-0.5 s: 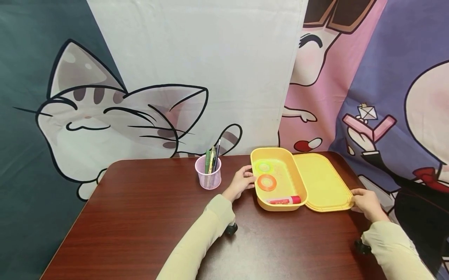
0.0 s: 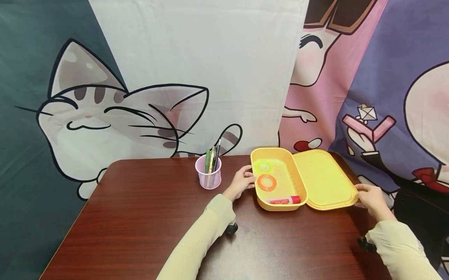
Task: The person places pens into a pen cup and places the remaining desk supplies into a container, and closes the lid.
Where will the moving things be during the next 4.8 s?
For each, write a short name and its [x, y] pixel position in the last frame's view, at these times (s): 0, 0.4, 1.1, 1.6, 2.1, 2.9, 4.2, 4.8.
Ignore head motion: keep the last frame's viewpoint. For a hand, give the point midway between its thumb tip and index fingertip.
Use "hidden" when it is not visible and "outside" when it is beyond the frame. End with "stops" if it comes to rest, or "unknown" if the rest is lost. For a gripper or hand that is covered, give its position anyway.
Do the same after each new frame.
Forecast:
yellow plastic container lid: [325, 180] [329, 173] [330, 161] [324, 160] [319, 158] [305, 156] [290, 161] [286, 164]
right hand: [358, 194] [366, 184] [369, 171] [363, 167] [354, 162] [327, 160] [285, 173] [275, 178]

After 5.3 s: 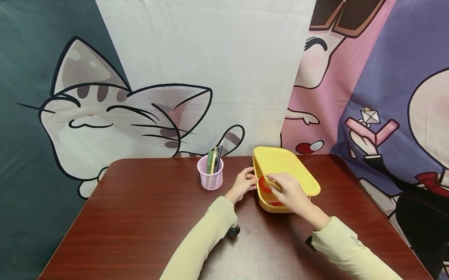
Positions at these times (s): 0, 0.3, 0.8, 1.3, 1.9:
yellow plastic container lid: [286, 169] [284, 172] [282, 175] [281, 176] [278, 176]
right hand: [268, 183] [263, 186] [258, 191] [256, 194] [281, 179]

